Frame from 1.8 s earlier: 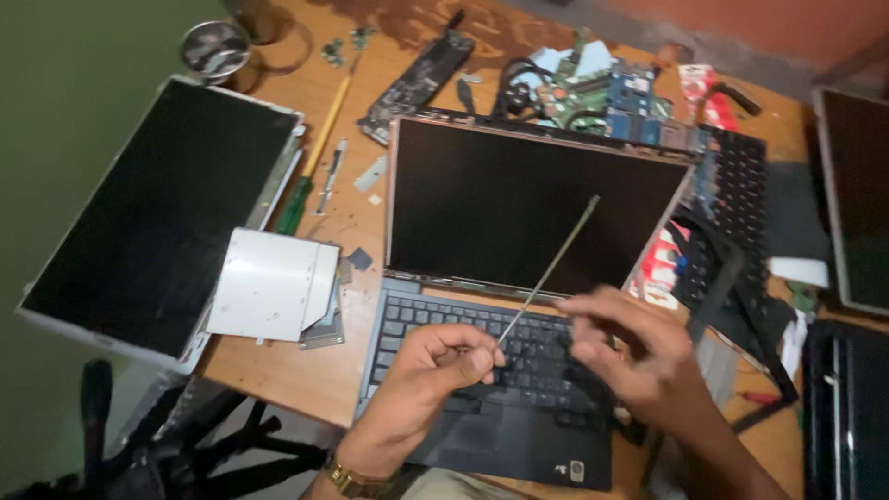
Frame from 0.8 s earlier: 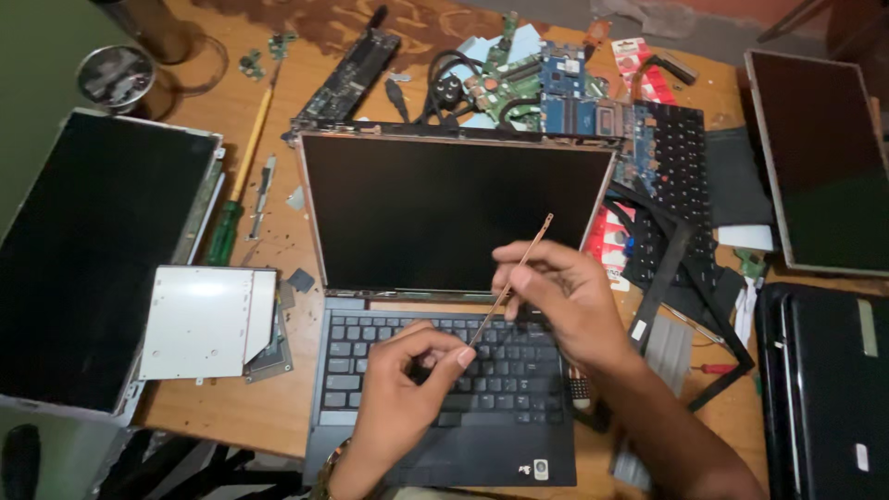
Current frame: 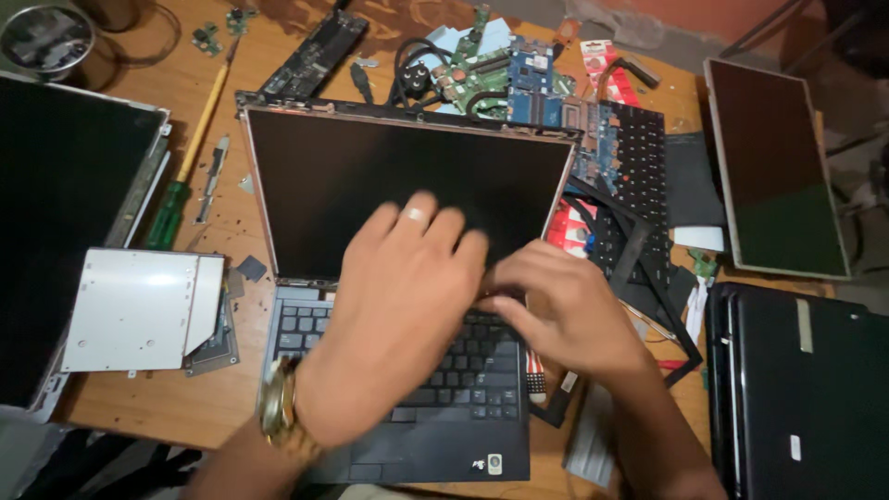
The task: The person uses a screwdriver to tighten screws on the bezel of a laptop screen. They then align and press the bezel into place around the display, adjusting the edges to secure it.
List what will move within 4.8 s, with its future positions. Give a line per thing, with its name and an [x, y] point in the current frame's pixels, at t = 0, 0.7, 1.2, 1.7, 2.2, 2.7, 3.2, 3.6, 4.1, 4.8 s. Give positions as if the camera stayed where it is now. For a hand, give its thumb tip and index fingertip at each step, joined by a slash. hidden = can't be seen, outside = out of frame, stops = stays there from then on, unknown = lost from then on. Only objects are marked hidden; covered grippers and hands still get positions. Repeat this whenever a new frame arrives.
thin metal bracket strip: [485, 296] [565, 212] [567, 210] [561, 213] [559, 212] [561, 216] stops
left hand: [453, 284]/[457, 271] [551, 124]/[541, 105] [591, 142]/[581, 123] [587, 159]/[579, 122] [589, 158]/[582, 122] [581, 172]/[589, 129] [584, 170]/[588, 129] [585, 170]/[589, 125] [588, 165]/[584, 129] [586, 160]/[581, 135]
right hand: [490, 308]/[493, 286] [565, 228]/[561, 229] [564, 229]/[560, 231] [558, 222]/[574, 228] [555, 224]/[568, 223] [558, 231]/[559, 226] [562, 236]/[561, 230] [557, 247]/[556, 241] [561, 243]/[557, 238] [557, 226]/[564, 231]

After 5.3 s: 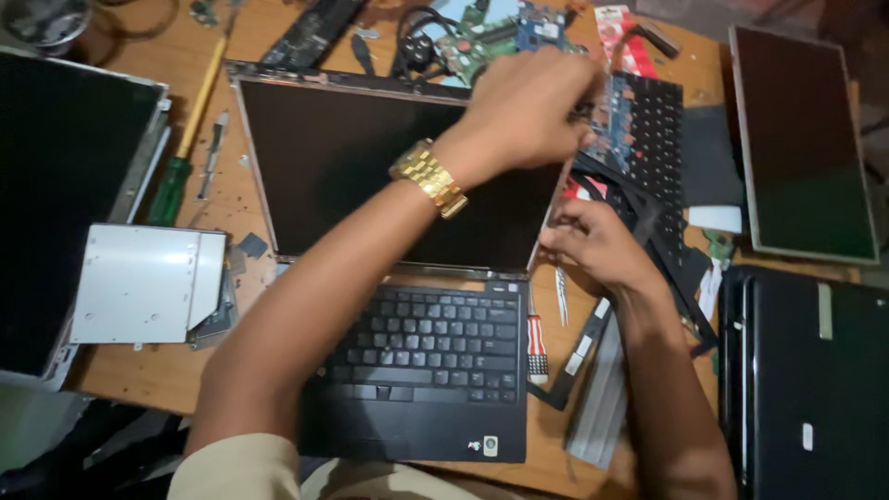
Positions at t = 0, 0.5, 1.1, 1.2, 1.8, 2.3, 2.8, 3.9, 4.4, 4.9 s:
red and white flag-pattern screwdriver: [536, 343] [536, 343] [536, 343] [536, 343] [536, 343] [541, 334] hidden [643, 333] [630, 386] [573, 414]
left hand: [583, 133]/[580, 98] [588, 145]/[578, 118] [583, 144]/[572, 116] [585, 143]/[578, 110] [586, 134]/[584, 102] [126, 145]/[101, 116] [195, 223]/[192, 222] [208, 211]/[209, 209] [308, 374]/[314, 364] [366, 370]/[375, 364]
right hand: [544, 238]/[543, 236] [535, 271]/[536, 272] [533, 280]/[532, 279] [532, 282]/[533, 283] [565, 270]/[570, 265] [530, 374]/[564, 359] [649, 316]/[668, 302] [614, 319]/[623, 309] [625, 357]/[608, 346] [571, 409]/[566, 402]

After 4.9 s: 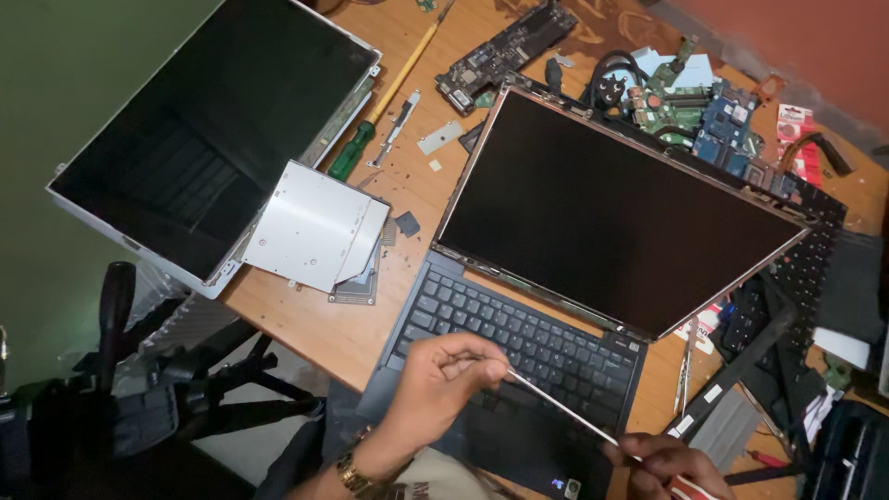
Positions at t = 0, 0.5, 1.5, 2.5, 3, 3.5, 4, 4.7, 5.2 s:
red and white flag-pattern screwdriver: [674, 482] outside outside outside outside [771, 485] [772, 495] [749, 489] [750, 482]
left hand: [499, 364]/[505, 361] [545, 379]/[542, 377] [564, 387]/[565, 364] [688, 395]/[692, 422] [688, 398]/[684, 430] [444, 243]/[445, 225] [443, 186]/[464, 192] [444, 184]/[464, 203] [445, 185]/[469, 192]
right hand: [657, 474]/[652, 465] [654, 498]/[670, 493] [691, 460]/[709, 464] [667, 471]/[744, 456] outside outside outside outside [737, 497]/outside

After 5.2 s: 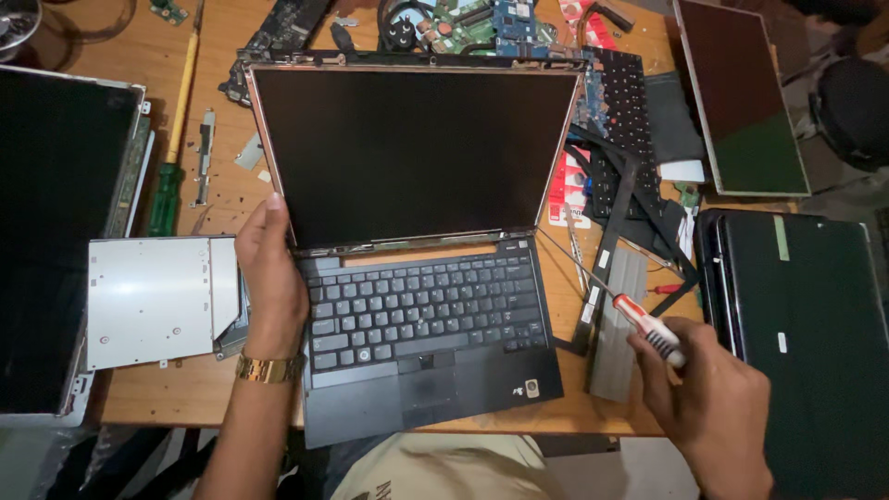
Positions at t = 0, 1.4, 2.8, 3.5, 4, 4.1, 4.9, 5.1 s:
red and white flag-pattern screwdriver: [639, 321] [636, 327] [633, 322] [632, 328] [664, 318] [653, 318] [556, 328] [568, 313]
left hand: [273, 198]/[304, 194] [278, 194]/[303, 208] [272, 194]/[307, 214] [274, 200]/[300, 230] [186, 210]/[204, 213] [140, 209]/[133, 211] [199, 240]/[193, 236] [299, 326]/[287, 313]
right hand: [637, 338]/[670, 325] [643, 341]/[665, 330] [626, 343]/[657, 322] [639, 331]/[642, 330] [680, 325]/[683, 324] [668, 321]/[671, 320] [579, 331]/[563, 314] [603, 318]/[569, 304]

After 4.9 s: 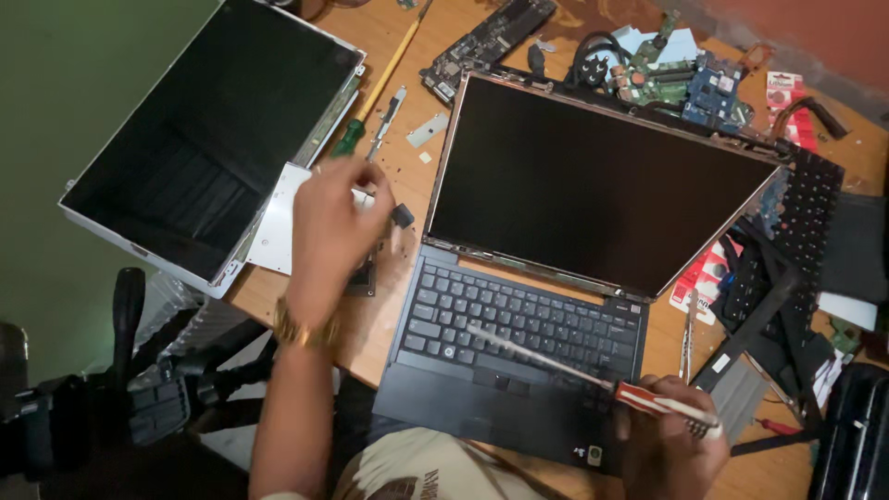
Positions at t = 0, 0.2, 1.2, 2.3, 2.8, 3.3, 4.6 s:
red and white flag-pattern screwdriver: [649, 401] [668, 393] [682, 398] [874, 451] outside outside outside
left hand: [383, 189]/[379, 184] [429, 289]/[424, 274] [469, 344]/[472, 339] [482, 338]/[498, 308] [482, 342]/[497, 315] [482, 344]/[497, 315] [421, 153]/[421, 144]
right hand: [676, 415]/[660, 392] [709, 414]/[671, 385] [718, 414]/[687, 396] outside/[888, 450] outside outside outside

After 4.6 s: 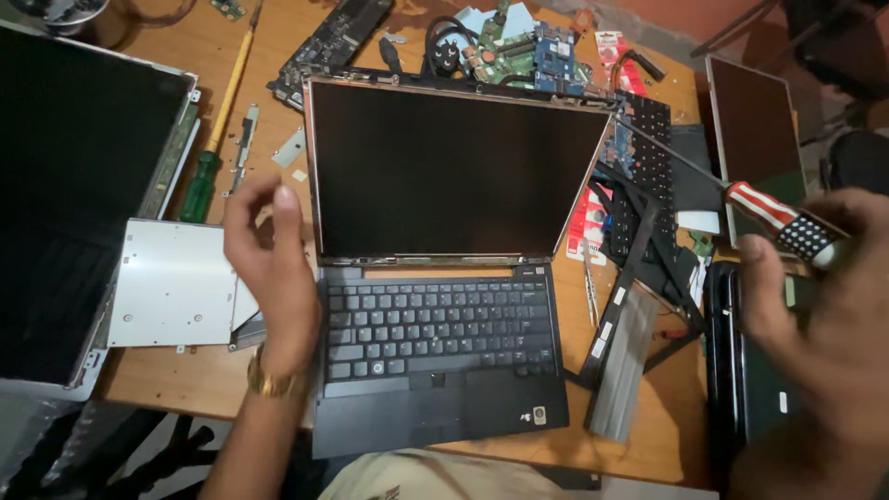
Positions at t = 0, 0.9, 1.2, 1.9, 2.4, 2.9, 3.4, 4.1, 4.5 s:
red and white flag-pattern screwdriver: [767, 214] [781, 210] [767, 211] [760, 214] [753, 205] [755, 185] [739, 193] [736, 189] [736, 185]
open black laptop: [436, 272] [434, 262] [433, 262] [436, 262] [434, 264] [435, 255] stops
left hand: [283, 195]/[282, 184] [304, 138]/[319, 179] [305, 139]/[320, 180] [304, 136]/[324, 176] [413, 139]/[398, 125] [610, 120]/[599, 98] stops
right hand: [760, 247]/[822, 217] [788, 231]/[842, 225] [797, 226]/[830, 226] [780, 239]/[817, 223] [764, 221]/[805, 210] [738, 200]/[819, 176] [738, 207]/[805, 182] [722, 200]/[791, 193] [726, 200]/[804, 164]

